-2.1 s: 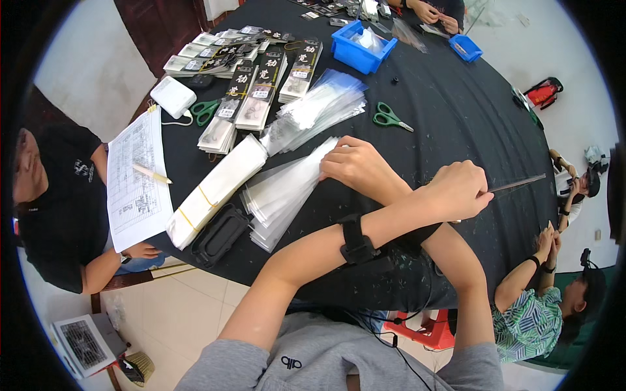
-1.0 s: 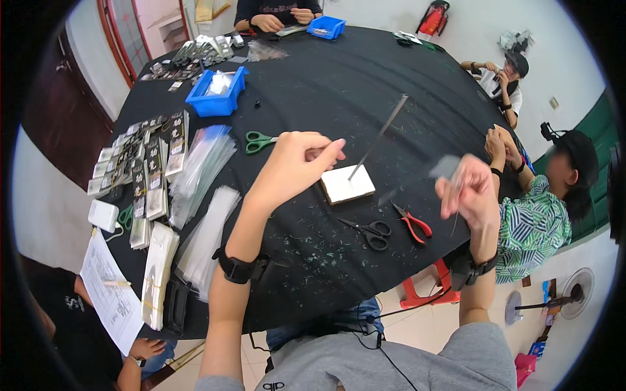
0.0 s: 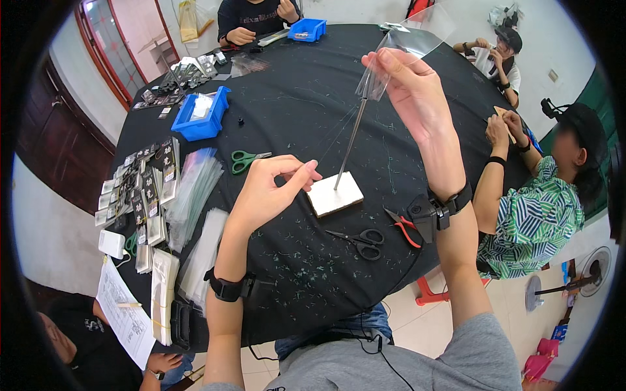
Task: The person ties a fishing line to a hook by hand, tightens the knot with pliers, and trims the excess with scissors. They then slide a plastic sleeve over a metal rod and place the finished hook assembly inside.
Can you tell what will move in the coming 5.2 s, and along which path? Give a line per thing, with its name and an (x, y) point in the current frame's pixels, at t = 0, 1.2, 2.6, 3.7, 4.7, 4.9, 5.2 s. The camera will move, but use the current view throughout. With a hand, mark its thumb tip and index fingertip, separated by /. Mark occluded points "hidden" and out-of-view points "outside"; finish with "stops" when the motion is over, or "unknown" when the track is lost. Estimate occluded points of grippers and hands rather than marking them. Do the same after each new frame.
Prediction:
clear plastic sleeve: (406, 47) (365, 102) (358, 77) hidden hidden hidden hidden
thin green fishing line with hooks: (333, 135) (318, 147) hidden hidden hidden hidden hidden
left hand: (312, 166)/(308, 185) (294, 148)/(308, 148) (351, 6)/outside (57, 230)/(62, 197) (90, 197)/(110, 173) (106, 187)/(124, 165) (159, 164)/(180, 154)
right hand: (388, 55)/(379, 51) (342, 154)/(341, 149) (362, 62)/(356, 42) (198, 196)/(182, 192) (384, 149)/(391, 150) (390, 147)/(394, 147) (411, 148)/(409, 149)

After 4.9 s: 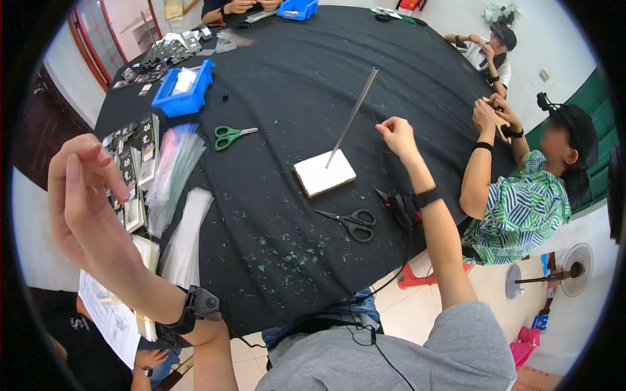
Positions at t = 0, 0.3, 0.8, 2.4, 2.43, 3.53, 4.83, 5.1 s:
thin green fishing line with hooks: hidden hidden (349, 185) (291, 172) (290, 172) (284, 156) (288, 178) (283, 182)
left hand: (71, 168)/(93, 141) (131, 134)/(156, 123) (326, 191)/(341, 146) (230, 135)/(248, 162) (227, 135)/(245, 162) (225, 121)/(253, 130) (263, 131)/(293, 143) (276, 134)/(301, 147)
right hand: (377, 127)/(380, 127) (402, 128)/(401, 129) (364, 191)/(366, 180) (339, 185)/(310, 225) (337, 187)/(304, 224) (337, 203)/(327, 201) (287, 236)/(282, 229) (274, 248)/(267, 240)

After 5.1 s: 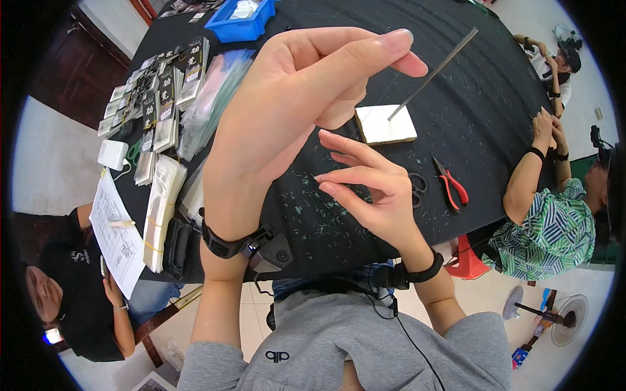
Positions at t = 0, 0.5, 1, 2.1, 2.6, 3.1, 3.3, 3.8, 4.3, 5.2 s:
thin green fishing line with hooks: (370, 109) (381, 98) (334, 190) (386, 212) (378, 212) (376, 213) (380, 215) (384, 215) (385, 218) (401, 183)
left hand: (395, 43)/(407, 72) (409, 38)/(416, 67) (370, 79)/(372, 126) (373, 217)/(382, 207) (371, 223)/(375, 215) (371, 224)/(375, 215) (374, 224)/(375, 215) (374, 223)/(375, 216) (374, 226)/(375, 219) (368, 190)/(371, 185)
right hand: (328, 187)/(323, 175) (322, 191)/(313, 180) (357, 190)/(352, 181) (405, 242)/(406, 226) (403, 243)/(402, 225) (399, 232)/(400, 217) (402, 233)/(400, 220) (407, 240)/(404, 223) (405, 241)/(404, 222) (442, 293)/(405, 263)

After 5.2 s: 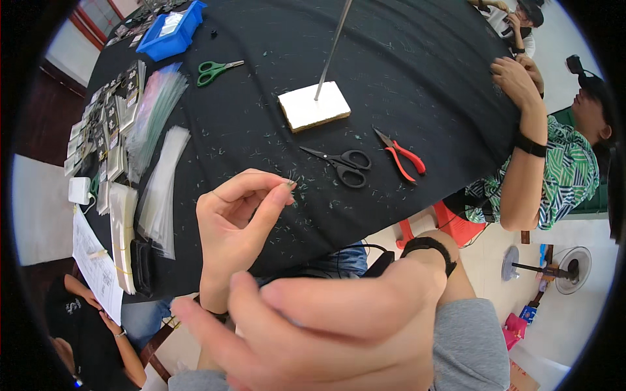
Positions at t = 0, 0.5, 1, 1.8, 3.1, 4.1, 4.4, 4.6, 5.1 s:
thin green fishing line with hooks: (293, 185) (311, 185) (318, 173) (284, 189) (288, 181) (301, 193) stops
red-handled pliers: (399, 153) (399, 153) (399, 153) (399, 153) (424, 146) (356, 199) (356, 203) (361, 210) (355, 196)
left hand: (285, 191)/(288, 184) (297, 193)/(301, 183) (310, 184)/(314, 174) (286, 199)/(290, 188) (281, 195)/(280, 180) (294, 205)/(290, 191) unknown
right hand: (304, 353)/(235, 313) (343, 380)/(331, 318) (435, 145)/(419, 133) outside/(419, 372) (410, 162)/(418, 160) (338, 235)/(347, 215) (341, 239)/(352, 221) (344, 242)/(356, 225) (338, 227)/(356, 215)

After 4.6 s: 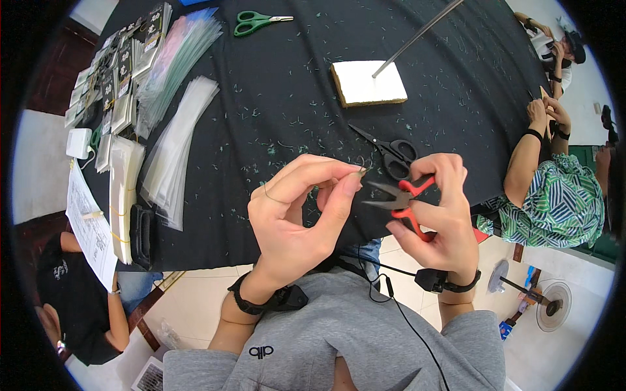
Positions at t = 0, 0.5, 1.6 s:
red-handled pliers: (407, 200) (403, 185) (401, 186)
right hand: (390, 232)/(406, 215) (386, 215)/(407, 206) (397, 206)/(420, 205)

